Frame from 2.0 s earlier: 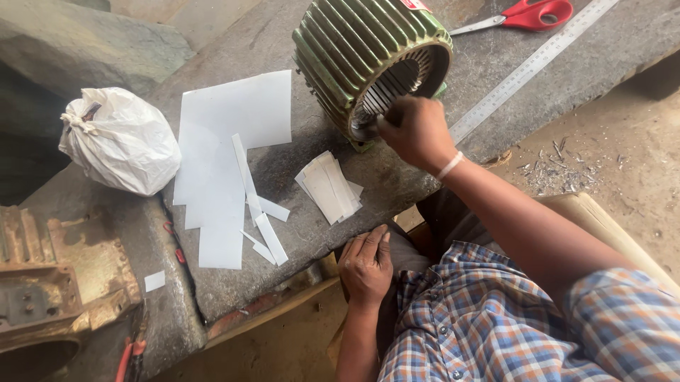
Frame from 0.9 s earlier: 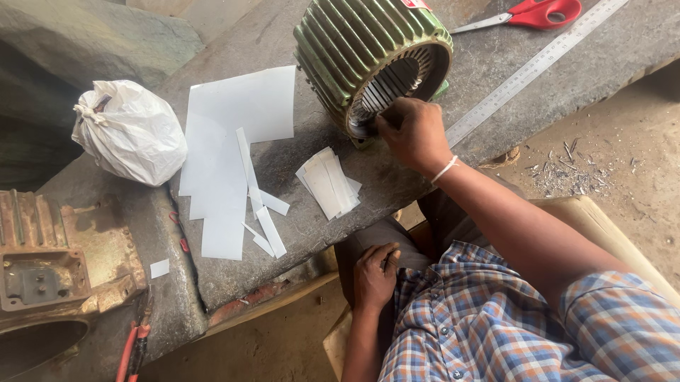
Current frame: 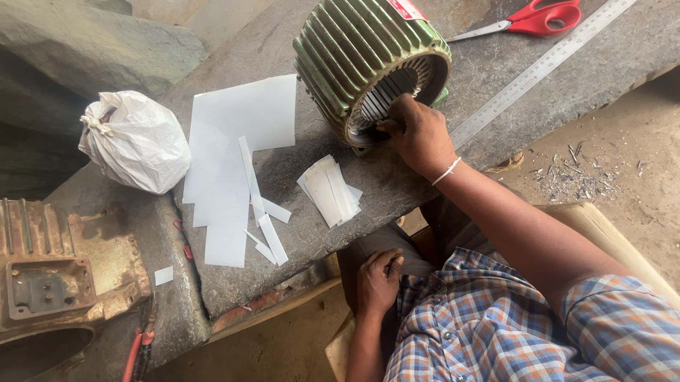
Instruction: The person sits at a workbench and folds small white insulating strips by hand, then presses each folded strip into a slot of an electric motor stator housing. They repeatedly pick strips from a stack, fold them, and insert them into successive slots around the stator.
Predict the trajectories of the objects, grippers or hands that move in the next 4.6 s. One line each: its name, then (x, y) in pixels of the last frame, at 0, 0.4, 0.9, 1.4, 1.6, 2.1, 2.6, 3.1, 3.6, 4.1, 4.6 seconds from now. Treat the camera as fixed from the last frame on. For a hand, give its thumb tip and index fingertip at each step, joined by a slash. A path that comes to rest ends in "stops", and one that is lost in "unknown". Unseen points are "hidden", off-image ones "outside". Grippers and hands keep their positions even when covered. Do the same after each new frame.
narrow white insulating strip: hidden hidden hidden hidden hidden hidden (358, 194) (415, 249) (429, 255) (435, 262) (435, 265)
left hand: (401, 255)/(398, 249) (409, 256)/(406, 251) (378, 243)/(380, 246) (257, 30)/(319, 37) (278, 21)/(334, 37) (277, 63)/(287, 59) (380, 240)/(364, 215) (392, 248)/(391, 243) (413, 236)/(410, 228) (422, 245)/(417, 235) (425, 245)/(419, 236)
right hand: (382, 124)/(396, 111) (377, 126)/(392, 114) (375, 130)/(387, 116) (374, 134)/(385, 123) (373, 136)/(385, 126) (379, 134)/(388, 126) (389, 120)/(398, 121) (402, 237)/(380, 217) (427, 235)/(420, 225) (431, 245)/(431, 238) (433, 246)/(431, 238)

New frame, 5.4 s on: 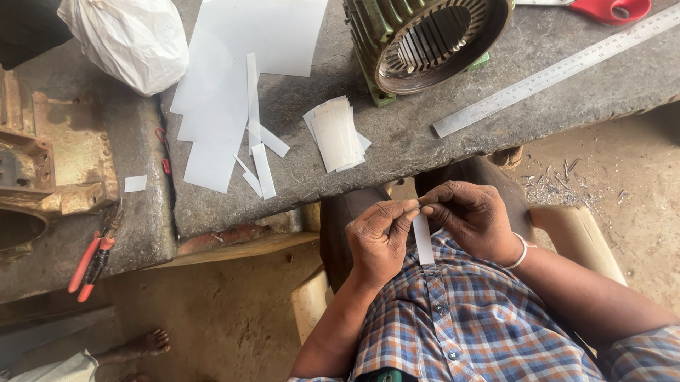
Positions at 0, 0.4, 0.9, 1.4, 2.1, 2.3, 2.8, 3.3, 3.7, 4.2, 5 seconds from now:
narrow white insulating strip: (423, 235) (423, 231) (419, 213) (425, 226) (419, 219) (422, 219) (424, 215) (423, 182) (430, 233) stops
left hand: (417, 211)/(412, 203) (418, 211)/(414, 201) (417, 206)/(413, 206) (410, 207)/(413, 203) (415, 205)/(415, 205) (415, 208)/(418, 210) (416, 207)/(419, 208) (393, 198)/(396, 191) (419, 210)/(420, 200) stops
right hand: (426, 210)/(425, 204) (425, 208)/(427, 201) (423, 210)/(425, 204) (428, 201)/(420, 201) (426, 201)/(421, 204) (428, 201)/(423, 198) (427, 204)/(423, 208) (443, 179)/(443, 161) (427, 203)/(425, 196) (427, 213)/(428, 205) (428, 208)/(420, 202)

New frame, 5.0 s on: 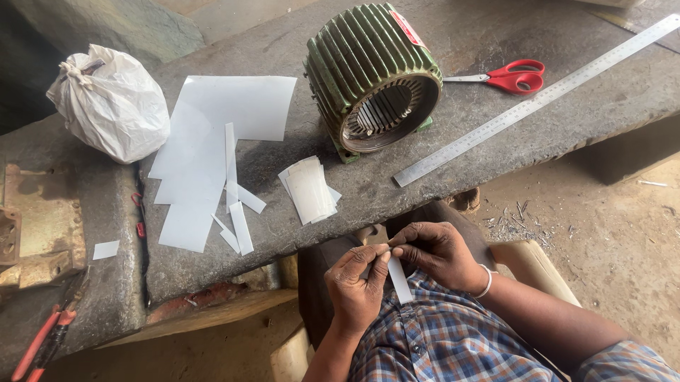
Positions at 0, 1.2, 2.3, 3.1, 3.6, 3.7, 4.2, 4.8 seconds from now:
steel ruler: (535, 102) (535, 102) (535, 102) (526, 105) (522, 109) (521, 111) (520, 109) (533, 119)
narrow white insulating strip: (398, 277) (394, 267) (395, 267) (374, 203) (374, 206) (376, 205) (374, 205) (392, 196)
left hand: (389, 253)/(385, 247) (388, 252)/(388, 249) (392, 257)/(390, 258) (406, 226)/(395, 197) (400, 225)/(401, 198) (401, 225)/(402, 198) (391, 223)/(385, 197) (398, 215)/(400, 206)
right hand: (397, 253)/(390, 248) (398, 252)/(396, 248) (396, 265)/(395, 262) (412, 174)/(409, 166) (406, 194)/(395, 180) (403, 190)/(391, 177) (408, 198)/(393, 182) (420, 173)/(412, 163)

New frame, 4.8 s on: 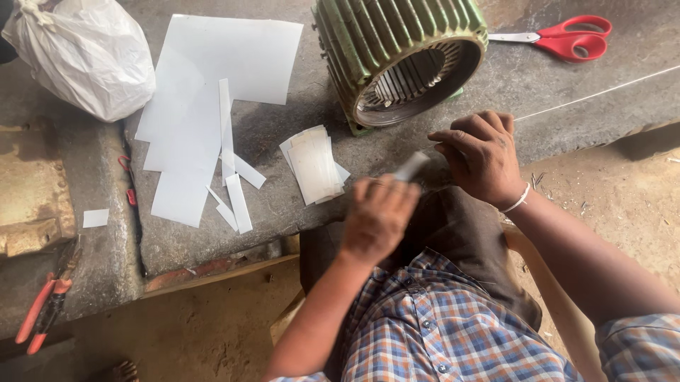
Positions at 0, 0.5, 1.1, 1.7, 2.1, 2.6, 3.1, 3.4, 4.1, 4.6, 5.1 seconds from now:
steel ruler: (590, 97) (592, 91) (589, 86) (591, 75) (586, 79) stops
narrow white insulating strip: (406, 171) (396, 177) (394, 183) (393, 180) (400, 215) (406, 253) (397, 235) stops
left hand: (410, 193)/(413, 183) (443, 208)/(420, 172) (415, 202)/(423, 176) (414, 198)/(403, 173) (403, 212)/(401, 202) (407, 250)/(402, 244) (398, 243)/(396, 228) (398, 245)/(395, 233) (397, 241)/(396, 230) (396, 244)/(393, 235) (396, 238)/(393, 230)
right hand: (440, 149)/(434, 138) (436, 157)/(423, 142) (426, 165)/(417, 150) (434, 186)/(416, 163) (426, 187)/(424, 174) (415, 247)/(410, 246) (401, 255)/(397, 236) (400, 257)/(398, 230) (403, 247)/(402, 230) stops

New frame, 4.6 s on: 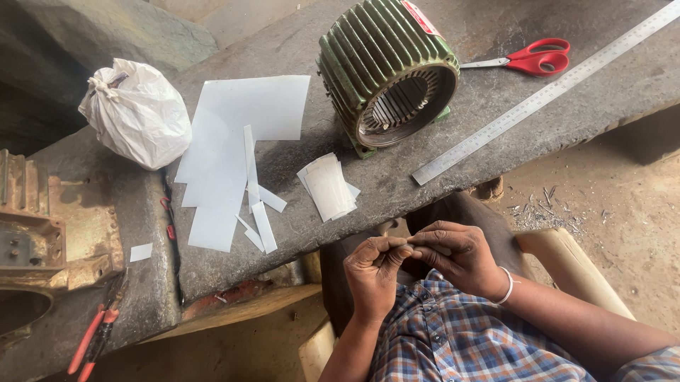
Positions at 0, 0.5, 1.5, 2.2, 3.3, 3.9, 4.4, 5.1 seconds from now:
narrow white insulating strip: (411, 246) (412, 244) (400, 160) (397, 159) (388, 136) (373, 140) (372, 136) (372, 134)
left hand: (409, 250)/(406, 242) (409, 246)/(405, 239) (403, 244)/(401, 238) (404, 250)/(402, 243) (403, 252)/(402, 246) (417, 257)/(413, 254) (376, 201)/(375, 196) (373, 144)/(324, 122)
right hand: (414, 255)/(411, 239) (415, 252)/(414, 236) (391, 137)/(394, 136) (399, 133)/(396, 136) (387, 141)/(395, 143) (376, 142)/(388, 148) (373, 137)/(379, 143) (434, 196)/(439, 175)

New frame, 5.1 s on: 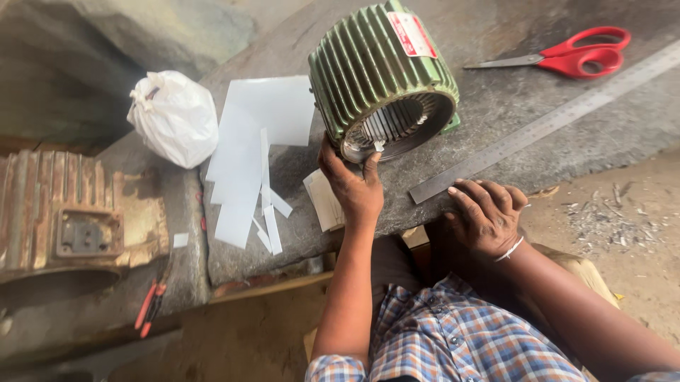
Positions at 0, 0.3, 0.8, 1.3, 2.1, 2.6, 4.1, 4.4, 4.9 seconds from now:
wide white insulating strip: hidden hidden hidden (323, 226) (419, 292) (422, 292) (416, 283) (411, 283) (421, 278)
left hand: (381, 152)/(326, 133) (373, 151)/(321, 139) (330, 179)/(293, 157) (333, 250)/(322, 241) (406, 267)/(402, 253) (408, 274)/(403, 264) (407, 273)/(407, 271) (406, 267)/(410, 263) (411, 266)/(415, 266)
right hand: (447, 207)/(452, 187) (446, 214)/(448, 193) (449, 214)/(451, 192) (464, 207)/(467, 183) (426, 269)/(425, 265) (426, 274)/(418, 255) (422, 268)/(419, 269) (423, 266)/(416, 272) (428, 255)/(423, 255)

